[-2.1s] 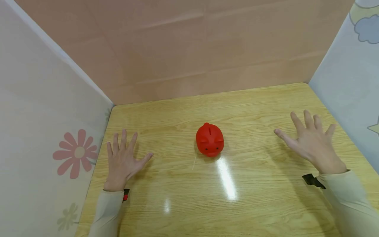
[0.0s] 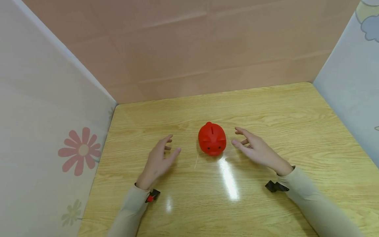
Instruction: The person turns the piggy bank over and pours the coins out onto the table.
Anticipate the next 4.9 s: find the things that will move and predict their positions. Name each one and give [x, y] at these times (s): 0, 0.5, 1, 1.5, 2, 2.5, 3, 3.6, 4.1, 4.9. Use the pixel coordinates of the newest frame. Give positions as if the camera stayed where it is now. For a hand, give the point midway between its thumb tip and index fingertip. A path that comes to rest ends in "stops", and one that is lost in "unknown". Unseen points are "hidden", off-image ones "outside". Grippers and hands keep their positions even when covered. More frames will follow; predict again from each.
black round plug: hidden hidden hidden hidden hidden hidden hidden [211, 155] [211, 147] [207, 139]
left hand: [178, 142] [197, 143] [207, 140] [203, 136] [200, 134] [200, 133] [201, 135] [202, 132] [205, 135] [200, 132]
right hand: [238, 135] [228, 137] [225, 138] [220, 141] [217, 139] stops

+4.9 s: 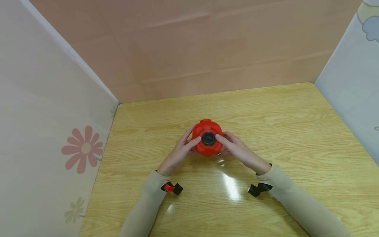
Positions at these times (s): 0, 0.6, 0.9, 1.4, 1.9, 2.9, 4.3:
red piggy bank: [207, 138] [206, 139] [206, 140] [207, 141] [208, 142] [207, 148] [203, 134]
black round plug: [208, 138] [208, 140] [209, 142] [209, 142] [210, 144] [210, 150] [208, 138]
left hand: [201, 131] [201, 132] [202, 133] [203, 133] [204, 134] [206, 138] [200, 129]
right hand: [219, 138] [221, 133] [214, 146] [213, 145] [215, 146] [215, 153] [213, 142]

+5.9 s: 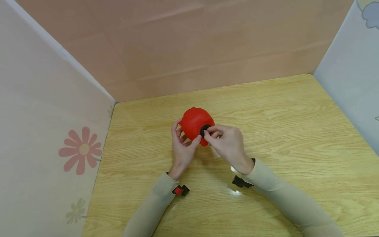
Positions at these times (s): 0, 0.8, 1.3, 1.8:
black round plug: [205, 131] [205, 130] [205, 127] [217, 122]
left hand: [194, 127] [191, 125] [186, 125] [187, 124]
right hand: [208, 135] [208, 133] [208, 130] [222, 124]

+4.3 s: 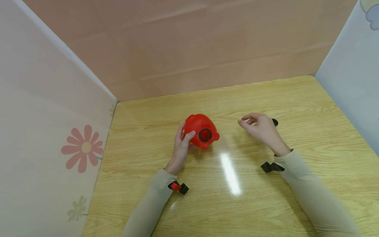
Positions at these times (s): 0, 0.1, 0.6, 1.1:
red piggy bank: [201, 131] [201, 131] [203, 134] [207, 136]
left hand: [193, 126] [193, 126] [197, 128] [203, 130]
right hand: [244, 121] [239, 122] [222, 124] [217, 132]

